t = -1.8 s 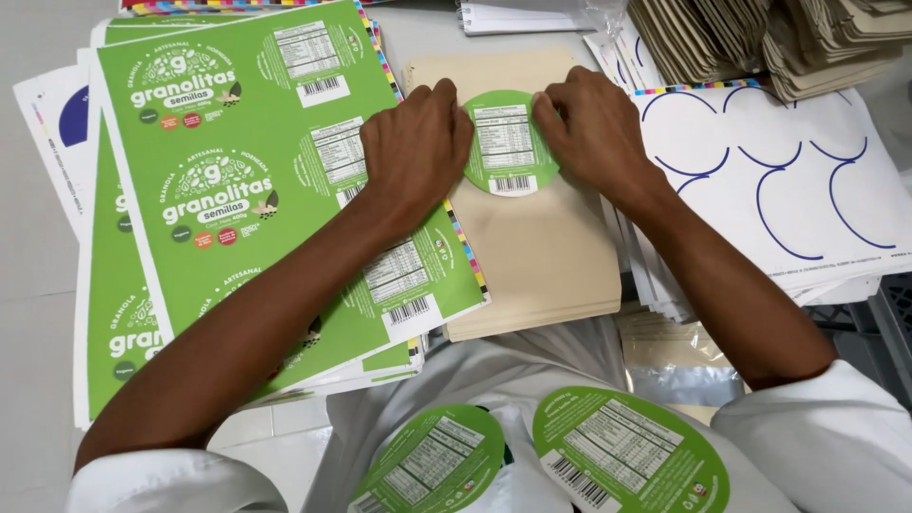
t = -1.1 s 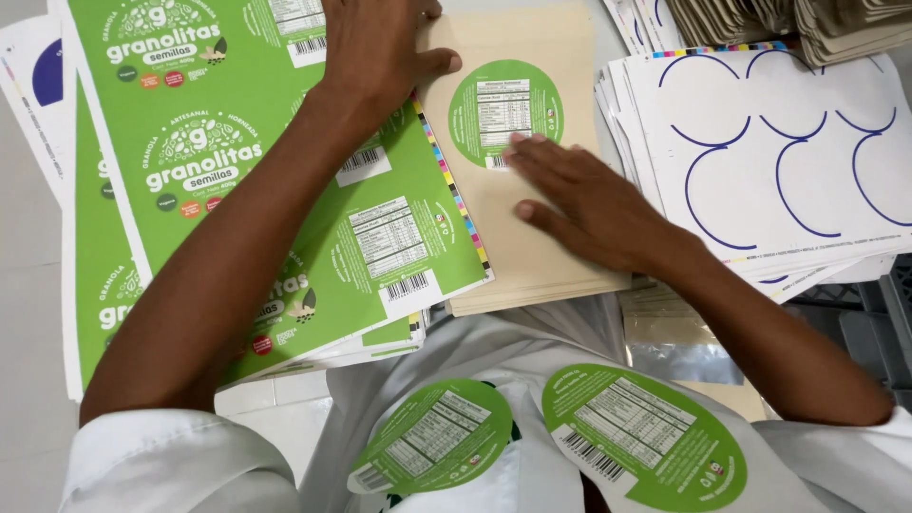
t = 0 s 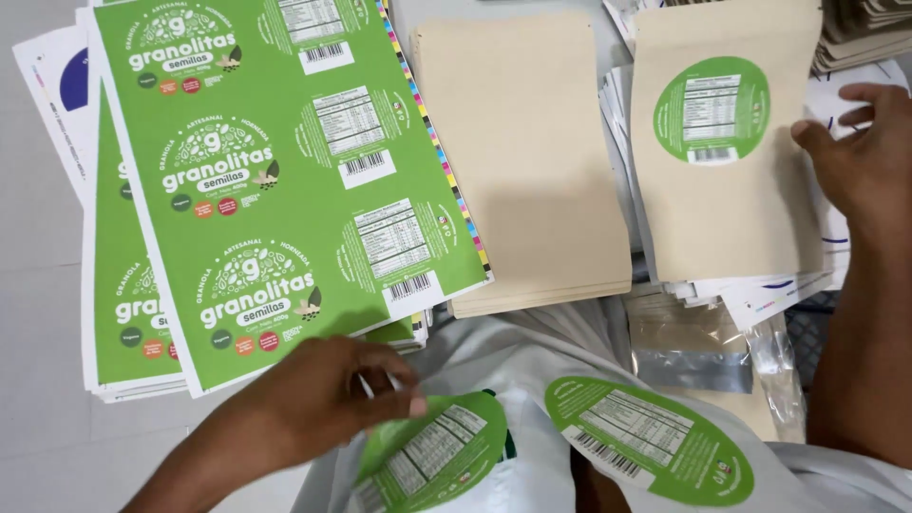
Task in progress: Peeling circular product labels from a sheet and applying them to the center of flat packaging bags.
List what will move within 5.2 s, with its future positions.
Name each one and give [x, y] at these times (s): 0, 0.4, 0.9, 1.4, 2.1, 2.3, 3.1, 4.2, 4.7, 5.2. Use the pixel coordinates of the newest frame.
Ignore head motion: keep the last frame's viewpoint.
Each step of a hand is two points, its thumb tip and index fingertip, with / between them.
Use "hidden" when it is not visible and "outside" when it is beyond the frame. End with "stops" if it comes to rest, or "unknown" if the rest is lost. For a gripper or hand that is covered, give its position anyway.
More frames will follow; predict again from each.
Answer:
round green nutrition label: [711, 111] [717, 113] [717, 113] [717, 113] [690, 128] [682, 138] [687, 82] stops
round green nutrition label: [432, 453] [444, 198] [516, 124] [497, 125] [513, 121] [520, 106] [536, 77] [545, 86] [514, 91] [520, 142]
kraft paper pouch: [728, 143] [731, 142] [731, 142] [731, 142] [705, 155] [700, 168] [728, 97] stops
kraft paper pouch: [522, 160] [522, 160] [522, 160] [522, 160] [531, 155] [529, 134] [545, 126] [539, 139] [529, 176] [517, 162]
left hand: [420, 397]/[399, 399] [393, 143]/[383, 146] [453, 81]/[442, 100] [452, 73]/[431, 27] [457, 64]/[437, 3] [464, 22]/outside outside [556, 142]/[551, 144] [474, 89]/[479, 94] [532, 158]/[507, 102]
right hand: [795, 119]/[834, 96] [630, 117]/[588, 151] [555, 69]/[573, 100] [496, 131]/[510, 82] [769, 120]/[789, 101] [754, 130]/[792, 92] [604, 170]/[586, 154] [581, 166]/[561, 165] [571, 188]/[557, 175] [595, 181]/[607, 126]

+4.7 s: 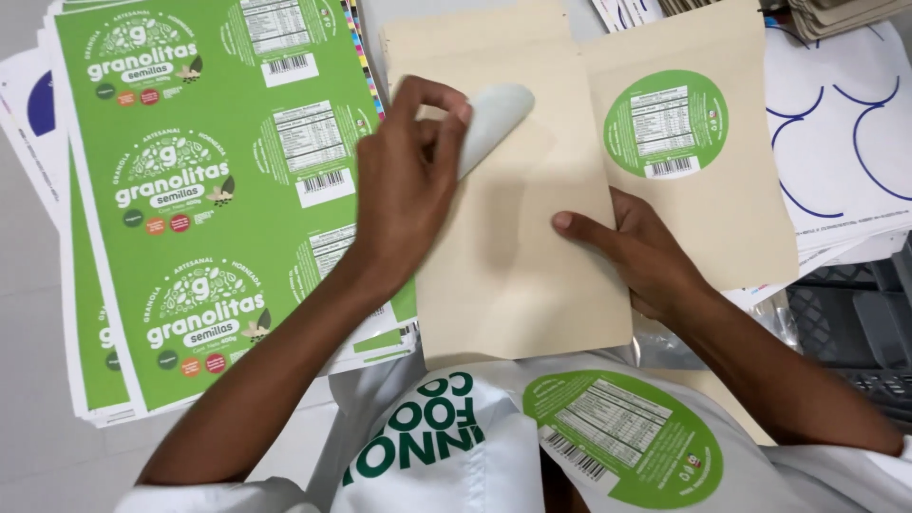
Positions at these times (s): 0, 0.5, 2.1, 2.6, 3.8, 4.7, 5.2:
round green nutrition label: [492, 125] [502, 173] [520, 138] [717, 142] [670, 165] stops
round green nutrition label: [621, 436] [621, 436] [621, 436] [621, 436] [533, 271] [489, 135] [477, 147]
kraft paper pouch: [516, 202] [504, 187] [529, 172] [732, 174] [687, 195] stops
left hand: [456, 117]/[461, 122] [518, 186]/[498, 124] unknown
right hand: [557, 219]/[548, 201] [585, 210]/[601, 151] [624, 155]/[636, 160] [798, 172]/[830, 112] [638, 337]/[613, 318] [538, 103]/[563, 125] [492, 248]/[472, 180]

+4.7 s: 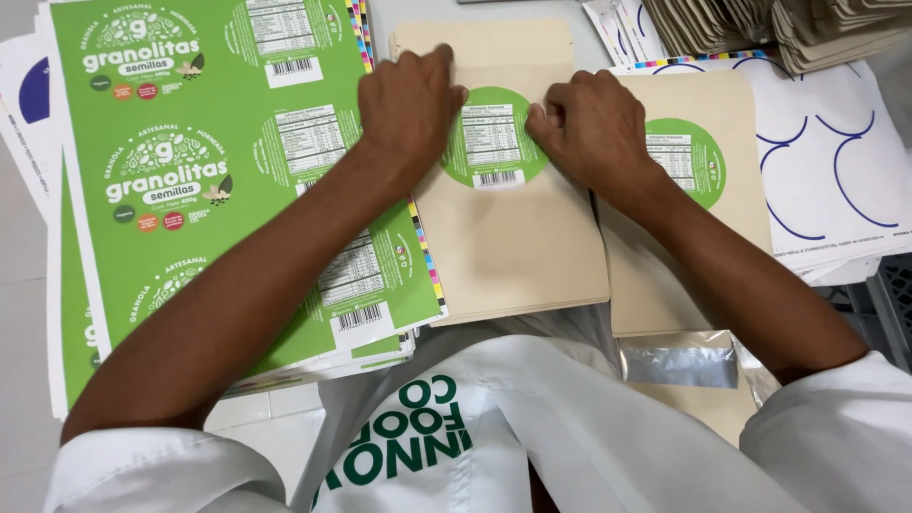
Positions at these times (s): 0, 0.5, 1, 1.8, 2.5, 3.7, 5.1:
round green nutrition label: [493, 138] [490, 143] [562, 92] [635, 117] stops
round green nutrition label: [352, 275] [352, 275] [352, 275] [389, 238] [365, 152] [620, 355] [620, 355]
round green nutrition label: [311, 145] [311, 145] [311, 145] [298, 117] [360, 53] [403, 100] [458, 408]
round green nutrition label: [284, 29] [284, 29] [269, 35] [243, 45] hidden [378, 15] outside
kraft paper pouch: [502, 171] [502, 171] [555, 144] [653, 152] stops
green granolitas label sheet: [238, 178] [238, 178] [238, 178] [256, 166] [316, 127] [351, 144] [375, 139]
left hand: [452, 87]/[434, 81] [443, 85]/[419, 43] unknown
right hand: [540, 111]/[563, 133] [495, 247]/[476, 181] [652, 98]/[682, 105] [436, 221]/[422, 223] [513, 183]/[494, 170] [473, 125]/[451, 103] outside

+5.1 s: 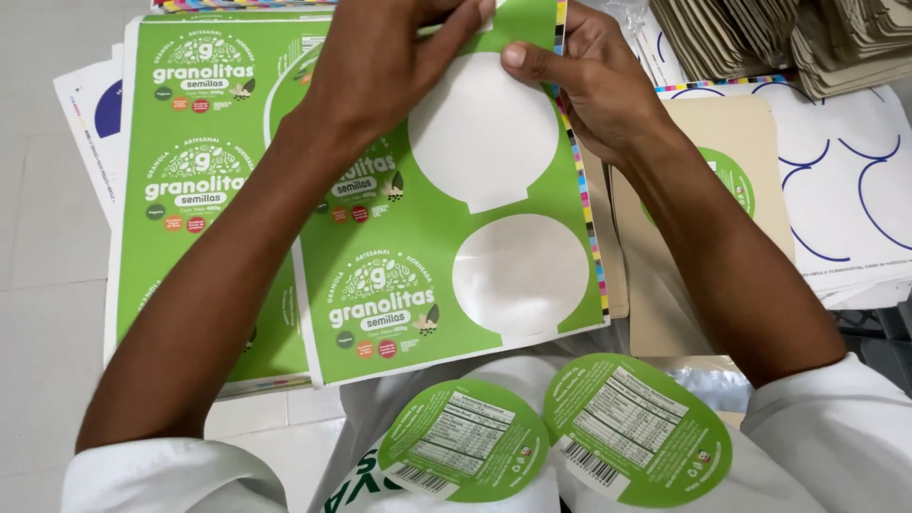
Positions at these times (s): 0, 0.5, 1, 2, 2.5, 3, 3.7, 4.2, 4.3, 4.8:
round green nutrition label: [463, 440] [463, 440] [463, 440] [463, 440] [463, 440] [463, 440] [473, 216] [520, 156] stops
round green nutrition label: [477, 14] [394, 33] [290, 58] [513, 146] [507, 145] [584, 99] [701, 173] stops
kraft paper pouch: [601, 235] [601, 235] [601, 235] [601, 235] [601, 235] [576, 160] [714, 212] stops
green granolitas label sheet: [428, 171] [433, 46] hidden hidden hidden hidden hidden hidden hidden hidden
right hand: [502, 55]/[500, 29] outside outside [545, 102]/[582, 144] [491, 239]/[468, 183] [667, 110]/[665, 110] [670, 134]/[640, 162] [569, 118]/[595, 147] [561, 120]/[577, 147] [493, 243]/[470, 185]

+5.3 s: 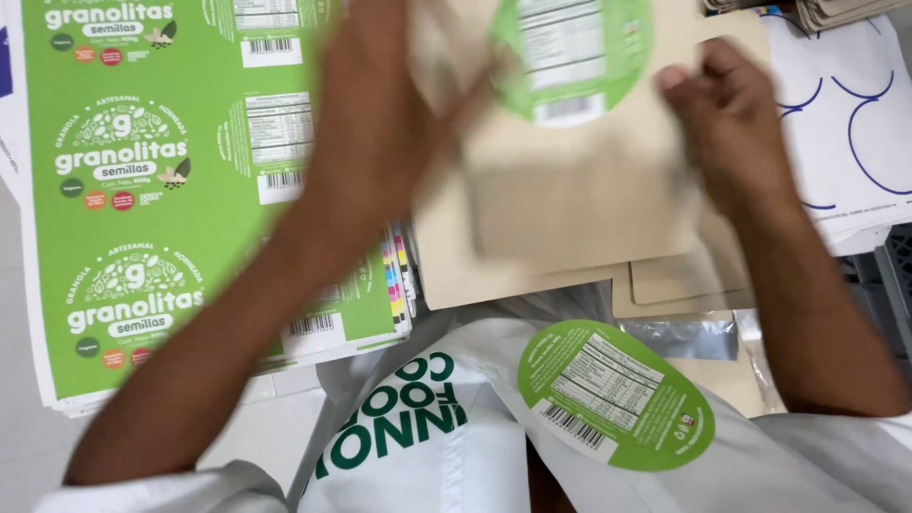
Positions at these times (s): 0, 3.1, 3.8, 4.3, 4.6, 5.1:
green granolitas label sheet: [200, 157] hidden [197, 144] [192, 162] [218, 159] [300, 116]
round green nutrition label: [316, 285] [316, 285] [296, 247] [288, 255] [313, 238] [337, 91]
round green nutrition label: [278, 137] [278, 137] [256, 121] [241, 142] [269, 122] [347, 61]
round green nutrition label: [268, 17] hidden [216, 17] [177, 41] [205, 27] [251, 3]
right hand: [664, 76]/[698, 86] [527, 160]/[519, 109] [374, 261]/[360, 296] [315, 282]/[334, 278] [368, 269]/[348, 253] [519, 231]/[504, 214]

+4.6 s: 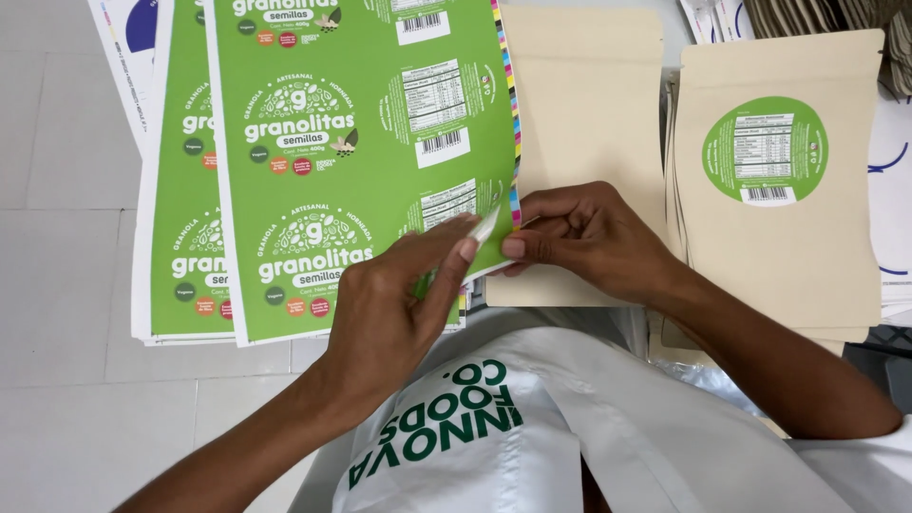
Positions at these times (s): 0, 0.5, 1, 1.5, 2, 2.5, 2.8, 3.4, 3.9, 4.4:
green granolitas label sheet: [368, 131] [427, 102] [425, 110] [448, 116] [438, 125] [431, 133] [431, 133] [431, 133] [426, 135] [437, 132]
round green nutrition label: [453, 214] [540, 79] [741, 437] stops
round green nutrition label: [436, 103] [486, 56] [495, 60] [522, 83] [522, 102] [507, 117] [504, 113] [492, 420] [470, 427] [470, 427]
round green nutrition label: [419, 10] outside outside outside outside outside outside outside outside outside
left hand: [461, 250]/[473, 219] [519, 200]/[534, 164] [584, 154]/[580, 90] [466, 43]/[484, 53] [532, 85]/[531, 95] [545, 115]/[529, 93] [440, 62]/[443, 18] [441, 60]/[445, 19] [476, 57]/outside outside
right hand: [506, 249]/[483, 232] [625, 237]/[605, 219] [557, 109]/[534, 99] [574, 129]/[549, 116] [565, 151]/[543, 126] [553, 89]/[560, 102] [536, 123]/[552, 119] [519, 364]/[499, 322] [557, 30]/[569, 26] [569, 16]/outside

